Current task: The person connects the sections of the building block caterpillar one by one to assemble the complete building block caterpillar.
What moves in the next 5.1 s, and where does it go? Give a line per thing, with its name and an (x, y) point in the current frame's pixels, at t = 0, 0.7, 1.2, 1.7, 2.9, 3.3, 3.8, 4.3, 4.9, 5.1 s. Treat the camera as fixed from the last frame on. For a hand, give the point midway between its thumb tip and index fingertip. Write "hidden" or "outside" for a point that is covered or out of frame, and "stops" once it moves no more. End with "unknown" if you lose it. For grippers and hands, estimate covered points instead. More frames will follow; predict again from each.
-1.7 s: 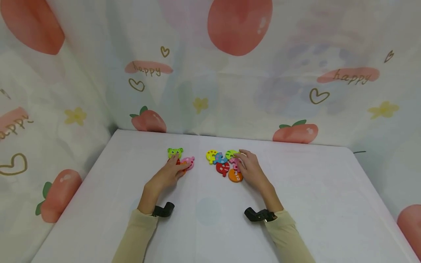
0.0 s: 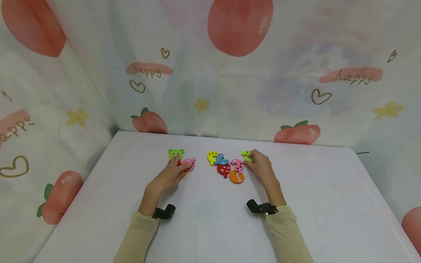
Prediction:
caterpillar block assembly with green head: (180, 161) (180, 161) (181, 163) (184, 167) (189, 173) stops
green caterpillar segment: (248, 156) (248, 154) (235, 153) (213, 162) (204, 171) stops
left hand: (196, 170) (196, 168) (196, 170) (199, 175) (205, 182) (205, 182) (205, 179) (206, 178) (211, 181) (211, 181)
right hand: (254, 159) (254, 156) (240, 155) (220, 166) (210, 173) (211, 173) (212, 173) (220, 168) (243, 154) (243, 154)

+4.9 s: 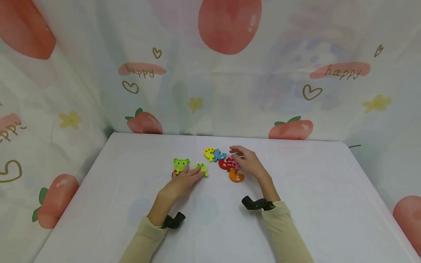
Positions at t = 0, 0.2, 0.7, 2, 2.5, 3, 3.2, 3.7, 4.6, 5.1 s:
blue caterpillar segment: (219, 155) (219, 155) (219, 155) (224, 157) (225, 161) (221, 166) stops
right hand: (238, 151) (238, 151) (243, 149) (230, 160) (230, 162) (226, 166) (225, 166) (223, 169) (222, 170) (223, 163)

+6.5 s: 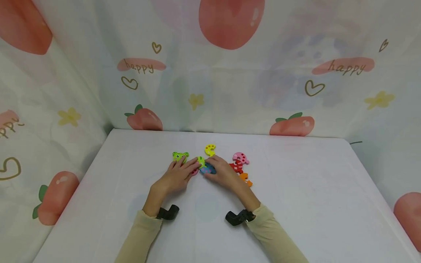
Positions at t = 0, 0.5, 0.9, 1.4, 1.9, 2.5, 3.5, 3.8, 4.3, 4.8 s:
right hand: (212, 168) (212, 168) (212, 169) (228, 157) (243, 151) (246, 150) (250, 149) (249, 150) (244, 153) (249, 151)

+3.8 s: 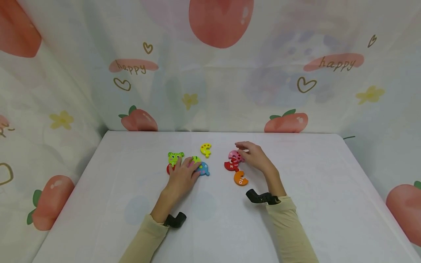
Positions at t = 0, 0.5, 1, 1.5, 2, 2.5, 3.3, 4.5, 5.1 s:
yellow caterpillar segment: (205, 150) (205, 150) (205, 150) (205, 150) (206, 150) (207, 150) (213, 161) (218, 159) (215, 164)
right hand: (244, 148) (239, 151) (244, 149) (225, 154) (212, 149) (214, 148) (218, 160) (224, 156) (221, 158)

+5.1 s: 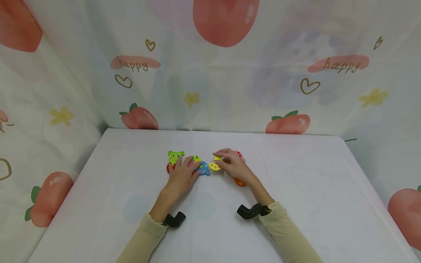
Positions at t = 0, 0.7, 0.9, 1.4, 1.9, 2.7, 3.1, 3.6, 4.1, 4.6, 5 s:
yellow caterpillar segment: (216, 164) (209, 172) stops
right hand: (222, 158) (214, 171) (214, 173) (214, 173) (214, 174) (214, 175) (230, 162) (247, 155) (246, 157) (245, 158) (242, 158)

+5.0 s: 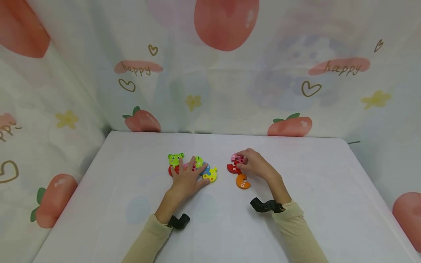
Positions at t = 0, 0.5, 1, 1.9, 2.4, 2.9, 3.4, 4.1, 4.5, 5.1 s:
red caterpillar segment: (234, 168) (234, 167) (228, 169) (228, 169) (227, 169) (227, 168) (227, 169) (224, 168) (219, 168) (217, 169)
right hand: (244, 160) (239, 164) (232, 170) (231, 170) (230, 170) (230, 170) (230, 170) (227, 169) (223, 170) (222, 171)

